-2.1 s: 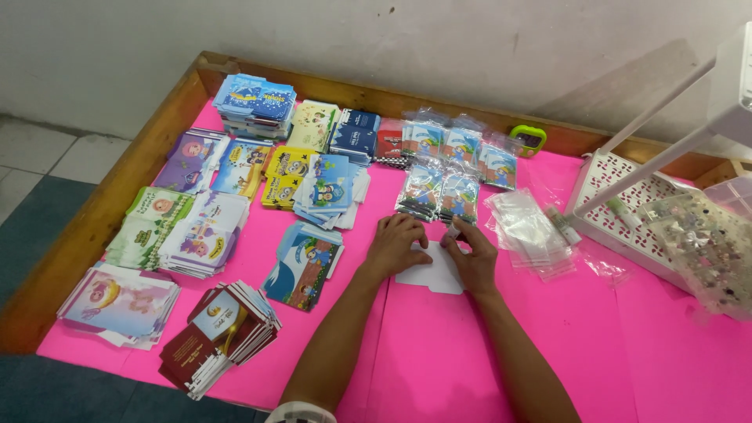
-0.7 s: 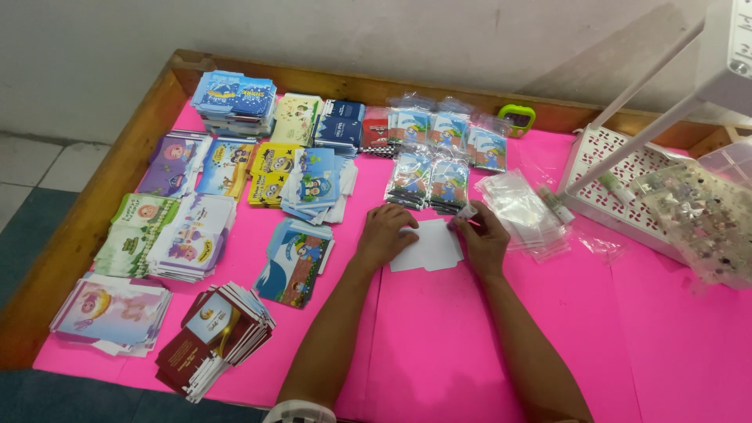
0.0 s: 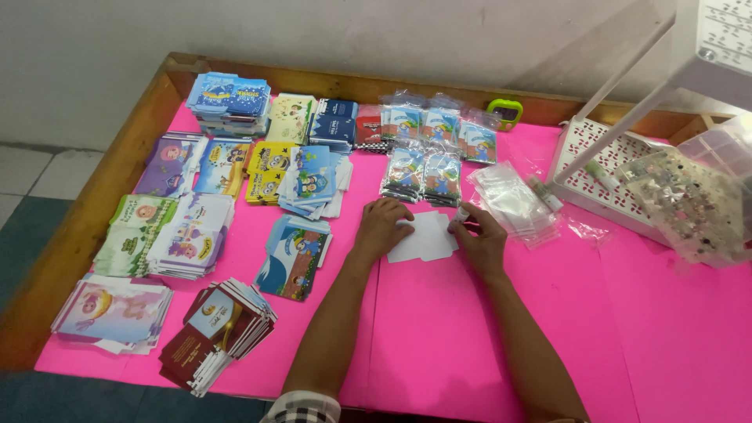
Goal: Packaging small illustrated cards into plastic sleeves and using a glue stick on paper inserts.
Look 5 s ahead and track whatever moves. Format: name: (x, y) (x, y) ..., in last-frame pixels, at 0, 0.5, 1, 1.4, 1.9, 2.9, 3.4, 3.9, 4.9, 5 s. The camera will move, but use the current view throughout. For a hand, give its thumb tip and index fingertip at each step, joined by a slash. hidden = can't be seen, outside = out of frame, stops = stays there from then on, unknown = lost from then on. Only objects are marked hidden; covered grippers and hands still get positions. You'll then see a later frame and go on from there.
purple glue stick: (461, 217) (465, 236) (483, 242) (497, 235) (491, 234) stops
left hand: (410, 229)/(411, 221) (410, 230)/(411, 221) (412, 224)/(411, 219) (422, 231)/(417, 213) (423, 232)/(420, 211) (423, 228)/(433, 215) (424, 229)/(437, 216) (425, 230)/(441, 218) (411, 237)/(407, 229) (411, 238)/(406, 226)
right hand: (452, 223)/(464, 202) (459, 243)/(471, 222) (481, 252)/(484, 235) (482, 242)/(501, 229) (477, 243)/(497, 220) (433, 261)/(439, 247) stops

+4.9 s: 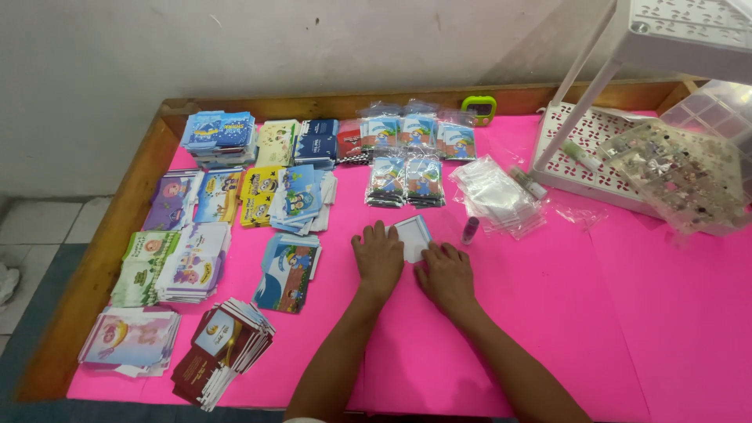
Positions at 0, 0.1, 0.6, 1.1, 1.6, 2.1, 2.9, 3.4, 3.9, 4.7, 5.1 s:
small cartoon-printed paper envelope: (411, 237) (410, 238) (410, 248) (406, 246) (414, 247) (417, 250) (415, 253) (416, 252) (413, 250) (422, 254) (420, 247)
left hand: (395, 242)/(391, 234) (395, 243)/(390, 232) (389, 243)/(397, 232) (376, 222)/(378, 206) (398, 236)/(401, 211) (406, 241)/(407, 216) (406, 239)/(420, 221) (402, 254)/(404, 216) (400, 258)/(407, 235) (405, 259)/(407, 252) (407, 248)/(403, 249)
right hand: (417, 267)/(423, 253) (418, 265)/(424, 251) (427, 253)/(422, 236) (427, 256)/(417, 234) (427, 255)/(428, 220) (441, 249)/(436, 223) (422, 255)/(421, 246) (423, 255)/(422, 248) (415, 261)/(423, 238) (436, 256)/(441, 228) (437, 250)/(430, 255)

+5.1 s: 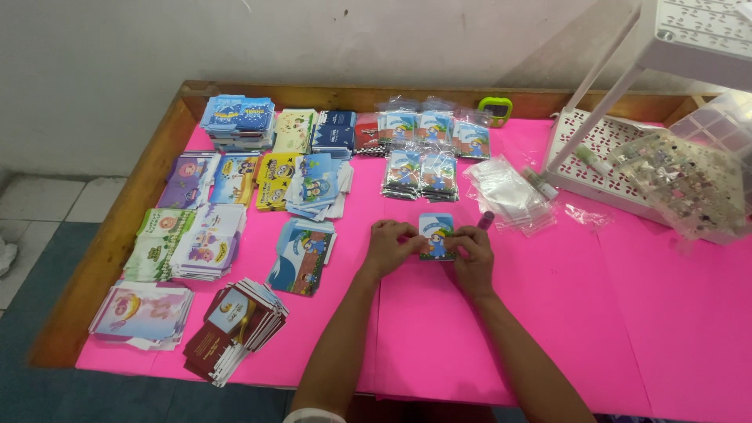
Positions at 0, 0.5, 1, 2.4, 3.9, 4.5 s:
small cartoon-printed paper envelope: (436, 236) (430, 235) (430, 236) (426, 228) (408, 217) (405, 224)
clear plastic sleeve: hidden hidden (513, 202) (455, 254) (443, 277) (418, 277)
left hand: (424, 236)/(419, 238) (421, 236)/(413, 238) (422, 237)/(414, 240) (419, 233)/(423, 231) (405, 228)/(378, 189) (402, 221)/(393, 203)
right hand: (452, 240)/(446, 244) (524, 225)/(527, 214) (514, 225)/(522, 228) (435, 247)/(436, 250) (434, 252)/(439, 229) (433, 252)/(438, 247)

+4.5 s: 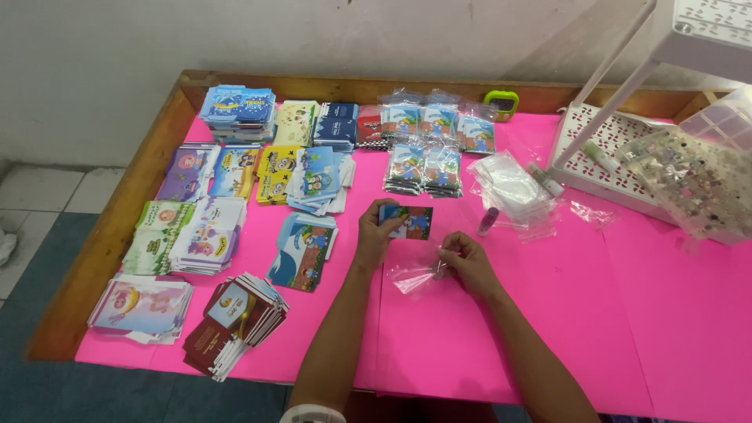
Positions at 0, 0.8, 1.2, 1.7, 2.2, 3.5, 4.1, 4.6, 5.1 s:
small cartoon-printed paper envelope: (407, 222) (402, 220) (412, 230) (413, 241) (413, 245) (412, 230) (420, 239) (429, 251) (430, 243)
clear plastic sleeve: (419, 276) (424, 266) (428, 270) (434, 254) (413, 266) (438, 280) (442, 276) (441, 288) (446, 267)
left hand: (403, 219)/(395, 200) (401, 213)/(395, 206) (415, 224)/(411, 215) (419, 238)/(413, 214) (422, 244)/(420, 224) (413, 225)/(408, 212) (423, 235)/(418, 219) (438, 253)/(433, 234) (433, 251)/(426, 225)
right hand: (435, 251)/(440, 246) (432, 261)/(435, 236) (433, 261)/(443, 224) (437, 256)/(453, 220) (435, 251)/(439, 228) (434, 258)/(440, 254) (433, 259)/(447, 238) (435, 258)/(450, 230) (440, 248)/(443, 234)

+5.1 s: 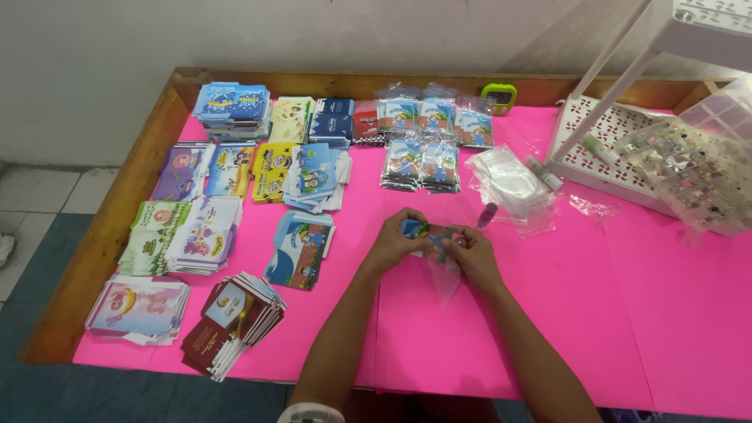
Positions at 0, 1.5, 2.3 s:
left hand: (433, 247)/(426, 221) (417, 235)/(418, 221) (417, 235)/(417, 221)

